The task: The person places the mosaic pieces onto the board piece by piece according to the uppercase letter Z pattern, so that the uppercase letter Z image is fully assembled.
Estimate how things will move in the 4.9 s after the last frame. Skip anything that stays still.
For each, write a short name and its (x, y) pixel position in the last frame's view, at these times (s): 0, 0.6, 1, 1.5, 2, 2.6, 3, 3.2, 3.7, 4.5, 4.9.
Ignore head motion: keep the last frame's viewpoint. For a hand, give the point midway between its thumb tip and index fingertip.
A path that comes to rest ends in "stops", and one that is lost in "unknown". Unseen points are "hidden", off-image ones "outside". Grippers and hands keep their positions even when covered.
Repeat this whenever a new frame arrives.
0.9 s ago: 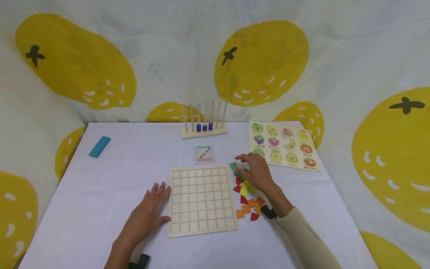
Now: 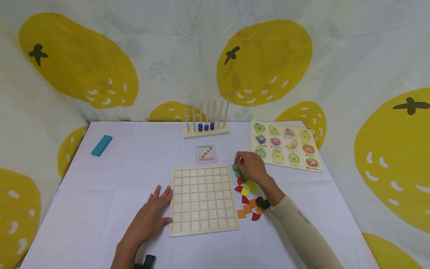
green square tile: (235, 167) (213, 164) (196, 167) (186, 173) stops
green square tile: (238, 173) (238, 173) (238, 173) (238, 173) (238, 173) (238, 173) (238, 173) (237, 173) (237, 174) (205, 167) (194, 172)
right hand: (239, 166) (218, 164) (202, 166) (190, 170) (191, 173) (220, 169) (241, 173) (242, 175) (240, 174) (210, 166) (200, 170)

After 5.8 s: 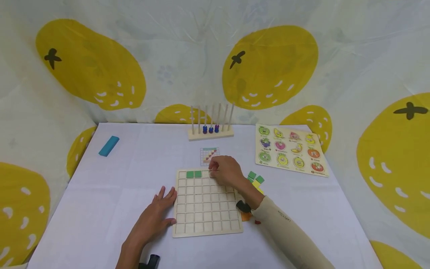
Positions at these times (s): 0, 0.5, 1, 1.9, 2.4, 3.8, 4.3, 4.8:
green square tile: (252, 176) (252, 175) (251, 175) (238, 170) (213, 170) (205, 174) stops
right hand: (215, 173) (247, 173) (257, 176) (244, 169) (218, 169) (223, 174) (245, 174) (252, 182)

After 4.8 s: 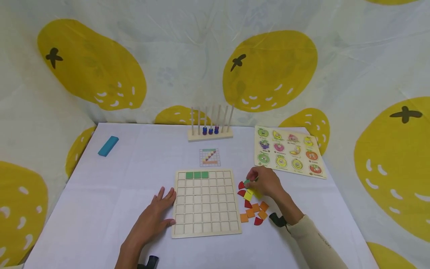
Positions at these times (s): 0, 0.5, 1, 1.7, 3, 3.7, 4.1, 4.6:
green square tile: (247, 182) (246, 177) (240, 175) (213, 172) stops
green square tile: (259, 181) (259, 181) (259, 181) (259, 181) hidden (258, 180) (257, 181) (246, 176)
right hand: (252, 183) (251, 179) (245, 174) (219, 172) (239, 173) (264, 181) (263, 182) (252, 176)

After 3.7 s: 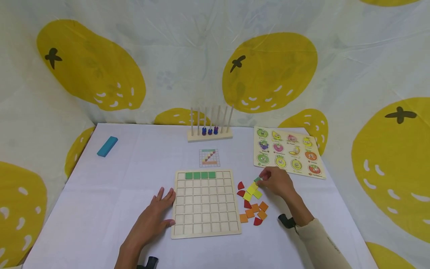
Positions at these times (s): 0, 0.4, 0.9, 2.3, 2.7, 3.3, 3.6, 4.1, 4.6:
green square tile: (258, 180) (257, 181) (246, 176) (219, 175) stops
red quarter-circle tile: (241, 185) (241, 185) (241, 185) (241, 185) (241, 185) (240, 185) (240, 182) (239, 181) (230, 179)
right hand: (263, 181) (263, 183) (252, 176) (226, 174) (240, 179) (243, 185) (244, 182) (242, 183) (235, 179)

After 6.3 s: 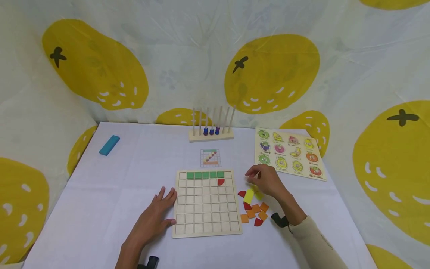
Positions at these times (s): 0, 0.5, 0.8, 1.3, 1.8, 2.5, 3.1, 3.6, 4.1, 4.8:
yellow square tile: (255, 188) (254, 187) (252, 188) (250, 184) (230, 179) (213, 181) stops
red quarter-circle tile: (242, 194) (242, 194) (242, 194) (242, 194) (242, 194) (242, 194) (242, 194) (240, 193) (243, 192) (229, 188)
right hand: (251, 179) (259, 189) (259, 189) (256, 184) (236, 178) (219, 181) (233, 182) (243, 195) (246, 196) (233, 188)

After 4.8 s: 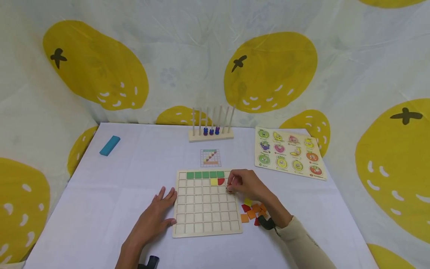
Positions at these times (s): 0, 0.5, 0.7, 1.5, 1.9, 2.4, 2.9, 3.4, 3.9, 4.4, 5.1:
red quarter-circle tile: (229, 188) (216, 188) stops
yellow square tile: (251, 196) (251, 196) (251, 196) (251, 196) (251, 196) (252, 194) (251, 192) (232, 185) (210, 184) (206, 190) (206, 190)
right hand: (233, 188) (222, 189) (219, 189) (231, 185) (249, 189) (256, 196) (255, 193) (237, 184) (215, 185) (210, 189) (220, 186)

